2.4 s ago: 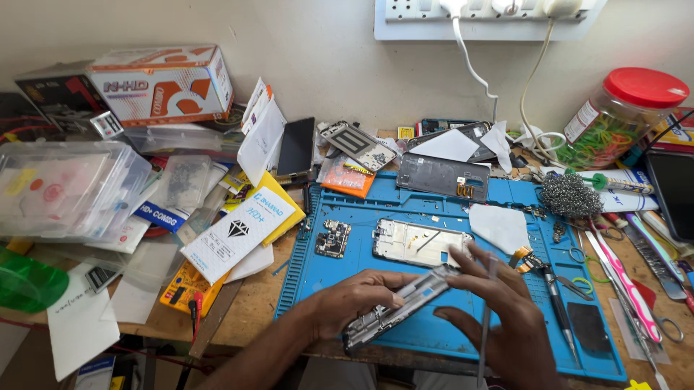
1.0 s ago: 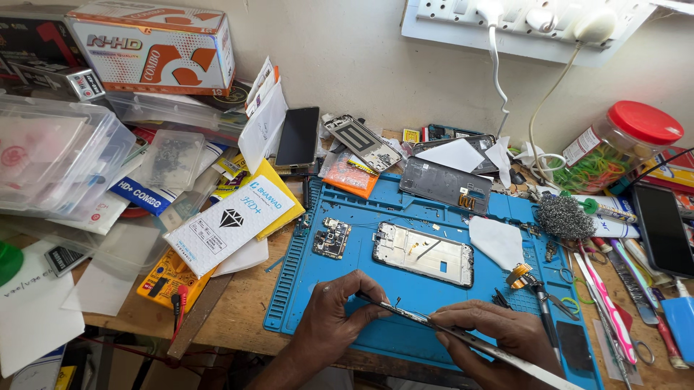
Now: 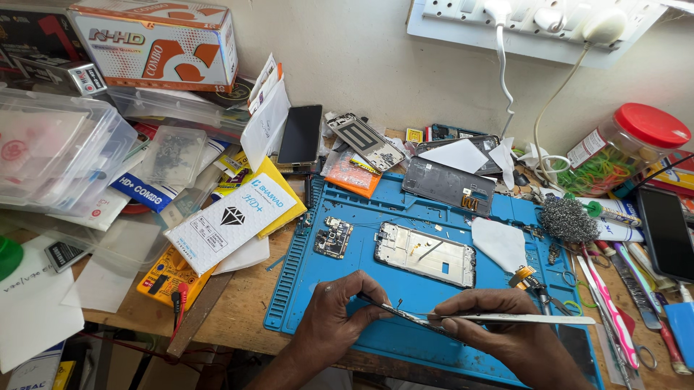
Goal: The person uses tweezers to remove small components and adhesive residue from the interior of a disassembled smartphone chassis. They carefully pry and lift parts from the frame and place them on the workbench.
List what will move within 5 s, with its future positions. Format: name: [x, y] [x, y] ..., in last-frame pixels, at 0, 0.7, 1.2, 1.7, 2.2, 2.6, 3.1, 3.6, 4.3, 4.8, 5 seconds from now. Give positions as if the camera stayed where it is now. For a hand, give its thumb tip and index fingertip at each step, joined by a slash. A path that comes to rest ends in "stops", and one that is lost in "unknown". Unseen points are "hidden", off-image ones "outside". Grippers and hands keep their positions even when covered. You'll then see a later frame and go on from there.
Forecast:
long metal tweezers: [512, 319] [507, 357] [508, 357] [509, 357] [508, 357] [519, 340] [511, 327] [504, 321] [510, 329] [511, 312] [502, 306]
right hand: [445, 323]/[443, 315] [447, 344]/[436, 324] [445, 343]/[436, 323] [445, 344]/[435, 324] [446, 346]/[434, 329] [451, 336]/[446, 322] [449, 328]/[446, 320] [449, 323]/[443, 317] [450, 330]/[448, 321] [447, 327]/[445, 316] [448, 318]/[441, 315]

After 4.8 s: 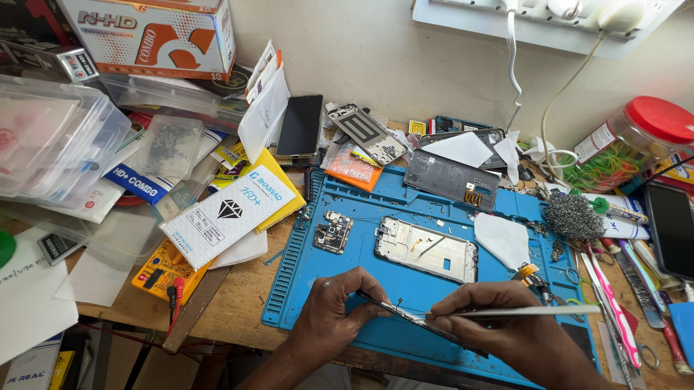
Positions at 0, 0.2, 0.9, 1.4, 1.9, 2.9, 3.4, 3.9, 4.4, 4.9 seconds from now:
long metal tweezers: [513, 312] [504, 306] [520, 353] [518, 360] [512, 330] [505, 328] [514, 348] stops
left hand: [387, 311]/[381, 303] [388, 312]/[380, 304] [387, 312]/[381, 305] [386, 313]/[380, 305] [388, 313]/[380, 305] [389, 315]/[380, 306] [388, 317]/[381, 308] [389, 325]/[386, 315] stops
right hand: [447, 326]/[445, 314] [448, 317]/[441, 313] [444, 342]/[436, 328] [445, 343]/[442, 327] [443, 324]/[442, 321] [448, 325]/[443, 321] [461, 334]/[457, 321] [447, 337]/[444, 328] [441, 341]/[437, 328] [439, 339]/[436, 330]

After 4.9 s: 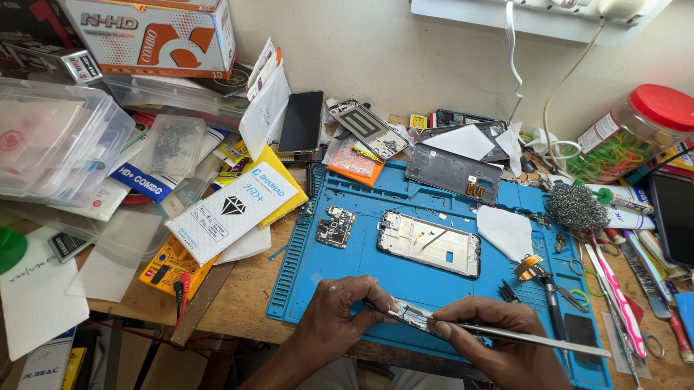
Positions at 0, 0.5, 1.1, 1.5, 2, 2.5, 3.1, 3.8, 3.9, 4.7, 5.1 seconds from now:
long metal tweezers: [518, 337] [493, 311] [494, 314] [491, 313] [486, 311] stops
left hand: [394, 318]/[387, 310] [388, 322]/[384, 316] [385, 323]/[379, 322] stops

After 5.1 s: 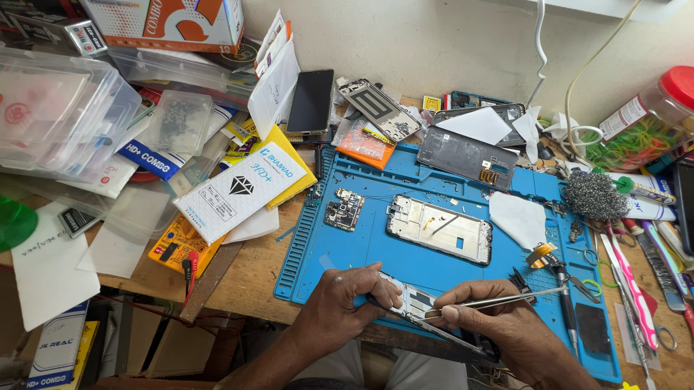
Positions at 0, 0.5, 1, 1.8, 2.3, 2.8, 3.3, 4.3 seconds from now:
smartphone chassis with silver interior: [429, 314] [428, 315] [426, 315] [441, 310] [439, 306] [434, 302] [442, 296] [390, 273]
long metal tweezers: [497, 299] [497, 300] [492, 300] [491, 338] [476, 327] [474, 323] [510, 344] [483, 310]
left hand: [390, 306]/[385, 307] [390, 307]/[384, 306] [391, 308]/[385, 307] [401, 313]/[409, 301] [420, 314]/[417, 311] [426, 317]/[421, 299] [409, 305]/[404, 298] [357, 278]/[350, 263]
right hand: [447, 312]/[440, 312] [446, 310]/[438, 308] [441, 310]/[434, 309] [472, 336]/[476, 314] [459, 309]/[469, 289] [458, 303]/[469, 282] [499, 336]/[509, 312] [489, 296]/[505, 295]

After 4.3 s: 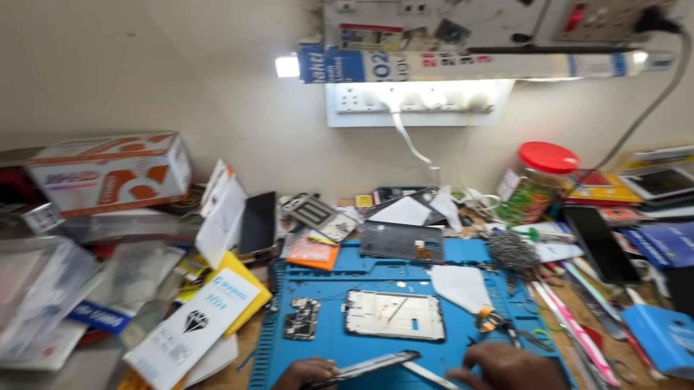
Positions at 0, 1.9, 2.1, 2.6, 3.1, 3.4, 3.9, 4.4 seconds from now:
smartphone chassis with silver interior: [367, 368] outside outside [432, 375] [386, 387] outside stops
white wiping cloth: [461, 287] [493, 254] [473, 259] stops
left hand: [334, 383]/[324, 368] [356, 378]/[354, 365] [364, 375]/[363, 362] [389, 384]/[386, 366] outside/[351, 389] outside outside outside
right hand: [457, 371]/[473, 365] [535, 260]/[522, 242] [563, 288]/[560, 279] [597, 352]/[604, 343] [571, 351]/[572, 334] outside/[478, 372] outside outside

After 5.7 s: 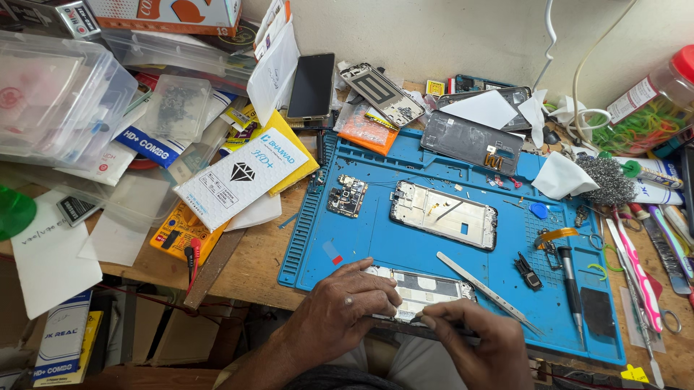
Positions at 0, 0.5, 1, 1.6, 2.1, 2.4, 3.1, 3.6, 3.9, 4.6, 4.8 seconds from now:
smartphone chassis with silver interior: [419, 297] [416, 296] [416, 292] [419, 285] [434, 278] [431, 275] stops
left hand: [381, 315]/[388, 313] [382, 314]/[390, 313] [377, 310]/[388, 311] [386, 305]/[391, 299] [402, 275]/[408, 271] stops
right hand: [432, 322]/[430, 314] [428, 315]/[425, 308] [427, 320]/[427, 313] [431, 310]/[432, 301] [434, 260]/[430, 262] [440, 271]/[436, 268] [442, 265]/[439, 266] [441, 263]/[437, 262] [436, 260]/[432, 262] [439, 267]/[436, 266] [433, 262]/[429, 262]

